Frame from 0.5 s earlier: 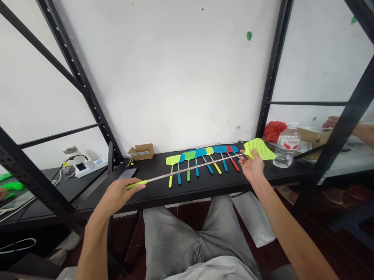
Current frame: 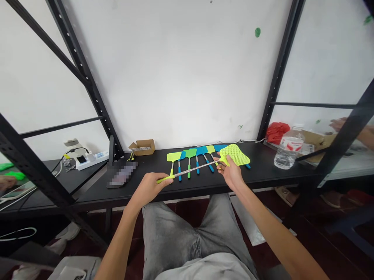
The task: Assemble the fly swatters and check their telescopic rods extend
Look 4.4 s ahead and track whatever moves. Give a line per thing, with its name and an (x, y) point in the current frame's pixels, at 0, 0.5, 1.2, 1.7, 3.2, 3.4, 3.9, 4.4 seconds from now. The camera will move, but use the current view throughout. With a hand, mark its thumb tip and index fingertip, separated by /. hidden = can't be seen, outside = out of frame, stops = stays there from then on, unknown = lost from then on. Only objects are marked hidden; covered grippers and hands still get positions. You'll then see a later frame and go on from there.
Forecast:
yellow fly swatter: (202, 166) (206, 169) (164, 167) (164, 167) (164, 167) (164, 168) (156, 169) (152, 171)
yellow fly swatter: (172, 166) (172, 166) (172, 166) (172, 166) (172, 166) (170, 166) (159, 168) (158, 170)
blue fly swatter: (179, 166) (179, 166) (179, 166) (179, 166) (179, 166) (175, 167) (163, 168) (161, 169)
green fly swatter: (189, 163) (189, 163) (189, 163) (189, 163) (189, 163) (179, 165) (164, 168) (163, 169)
blue fly swatter: (197, 160) (197, 160) (197, 160) (197, 160) (193, 161) (179, 165) (164, 168) (162, 169)
blue fly swatter: (206, 159) (206, 159) (206, 159) (206, 159) (194, 161) (181, 165) (166, 168) (164, 169)
yellow fly swatter: (213, 157) (213, 157) (213, 157) (213, 157) (190, 162) (175, 167) (154, 173) (149, 175)
blue fly swatter: (220, 149) (220, 149) (220, 149) (220, 149) (185, 164) (164, 170) (126, 181) (129, 182)
red fly swatter: (233, 158) (233, 158) (233, 158) (231, 157) (201, 158) (188, 162) (174, 166) (175, 167)
blue fly swatter: (245, 163) (245, 163) (245, 163) (236, 156) (199, 158) (185, 162) (169, 166) (171, 168)
left hand: (173, 180)/(171, 185) (189, 181)/(189, 184) (166, 178)/(166, 175) (179, 183)/(177, 173) (180, 185)/(176, 173) (180, 184)/(176, 173) (178, 185)/(173, 172) (181, 185)/(181, 176)
right hand: (226, 156)/(219, 155) (213, 161)/(205, 160) (215, 162)/(212, 162) (233, 158)/(238, 153) (198, 164)/(202, 159) (183, 168)/(189, 162) (174, 167)/(174, 165) (176, 172)/(179, 169)

